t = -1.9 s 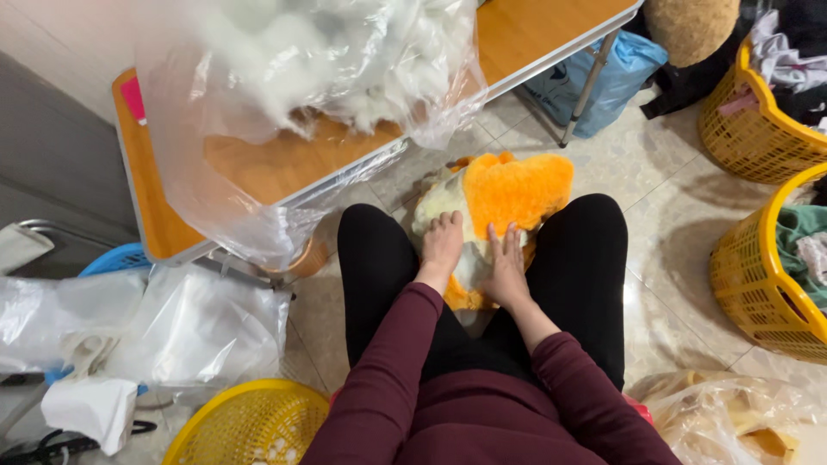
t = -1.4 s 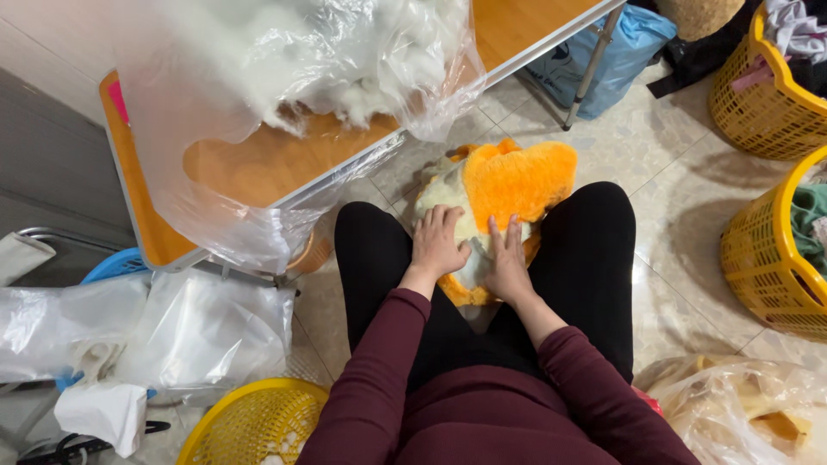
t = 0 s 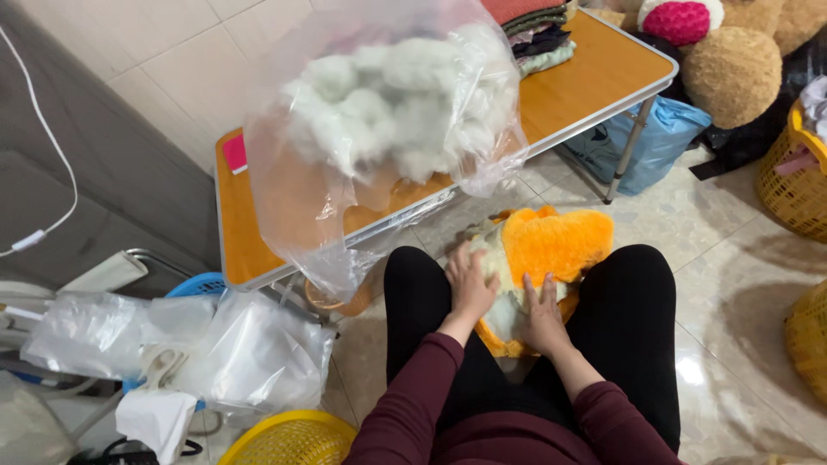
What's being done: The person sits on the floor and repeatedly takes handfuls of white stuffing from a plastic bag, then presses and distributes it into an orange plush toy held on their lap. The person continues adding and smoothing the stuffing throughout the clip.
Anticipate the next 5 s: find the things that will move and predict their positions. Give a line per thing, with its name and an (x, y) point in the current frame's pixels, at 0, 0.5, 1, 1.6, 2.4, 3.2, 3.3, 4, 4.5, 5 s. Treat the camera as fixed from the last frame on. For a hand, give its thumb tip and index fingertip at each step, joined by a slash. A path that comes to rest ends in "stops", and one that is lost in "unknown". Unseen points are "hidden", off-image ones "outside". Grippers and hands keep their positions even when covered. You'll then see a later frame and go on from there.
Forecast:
orange and cream plush toy: (530, 269) (529, 266) (530, 266) (529, 270) (530, 263) (528, 251) (528, 253) stops
handful of white stuffing: hidden hidden (422, 169) (419, 170) (420, 167) (533, 277) (535, 284) (518, 305) (520, 294) hidden
left hand: (497, 275)/(484, 251) (443, 206)/(440, 181) (431, 214)/(425, 189) (440, 221)/(440, 209) (445, 210)/(420, 187) (513, 308)/(513, 301) (519, 312)/(514, 307) (502, 303)/(515, 295) (519, 304)/(515, 302) (491, 270)/(497, 251)
right hand: (519, 328)/(527, 273) (528, 330)/(527, 272) (528, 333)/(525, 273) (525, 331)/(525, 275) (525, 326)/(527, 269) (519, 316)/(528, 278) (517, 304)/(537, 264) (517, 317)/(543, 259) (530, 316)/(542, 259) (530, 318)/(530, 261)

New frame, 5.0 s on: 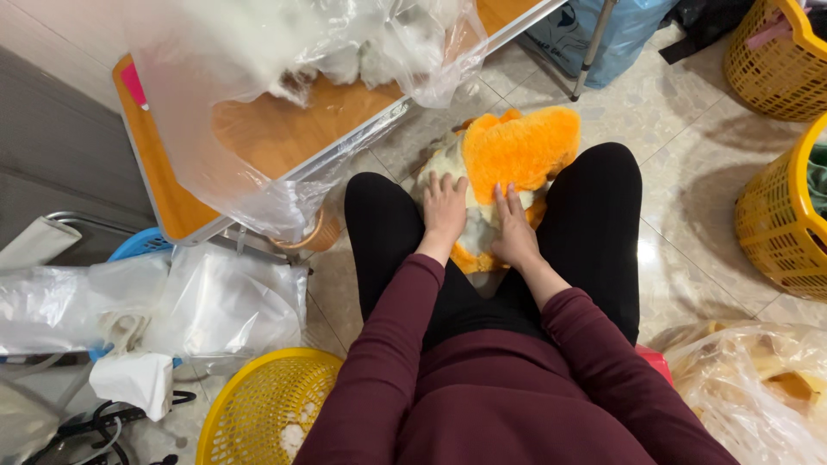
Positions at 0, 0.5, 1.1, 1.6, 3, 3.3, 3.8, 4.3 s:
left hand: (459, 198)/(462, 176) (466, 211)/(463, 190) (457, 200)/(458, 188) (471, 221)/(468, 185) (446, 202)/(441, 177) (460, 214)/(454, 173) (447, 195)/(453, 166) (458, 209)/(444, 172)
right hand: (501, 242)/(497, 183) (503, 243)/(493, 187) (498, 248)/(486, 194) (499, 247)/(489, 191) (496, 246)/(481, 195) (499, 245)/(488, 192) (500, 242)/(476, 197) (505, 238)/(491, 189)

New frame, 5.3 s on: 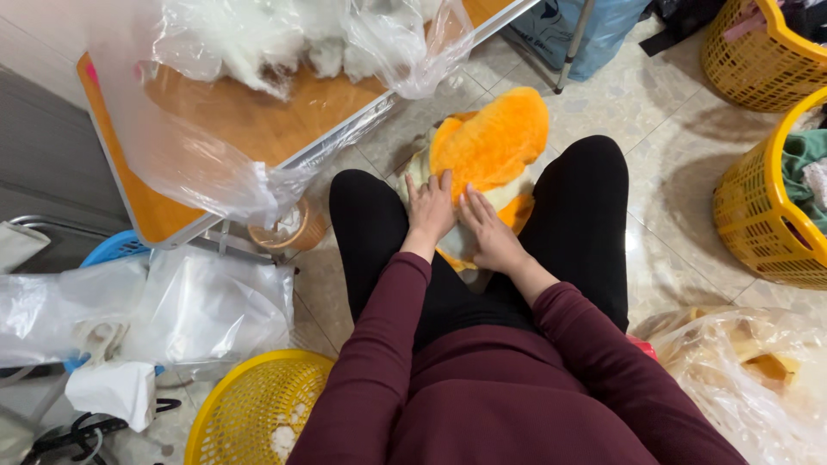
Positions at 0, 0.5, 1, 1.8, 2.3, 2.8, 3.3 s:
left hand: (449, 199)/(446, 168) (462, 207)/(460, 172) (458, 214)/(428, 165) (431, 204)/(438, 162) (467, 228)/(444, 166) (446, 214)/(463, 173) (466, 235)/(448, 172)
right hand: (479, 253)/(461, 196) (490, 232)/(494, 178) (492, 234)/(502, 175) (488, 247)/(476, 188) (489, 237)/(486, 181) (479, 244)/(472, 188) (472, 238)/(480, 182)

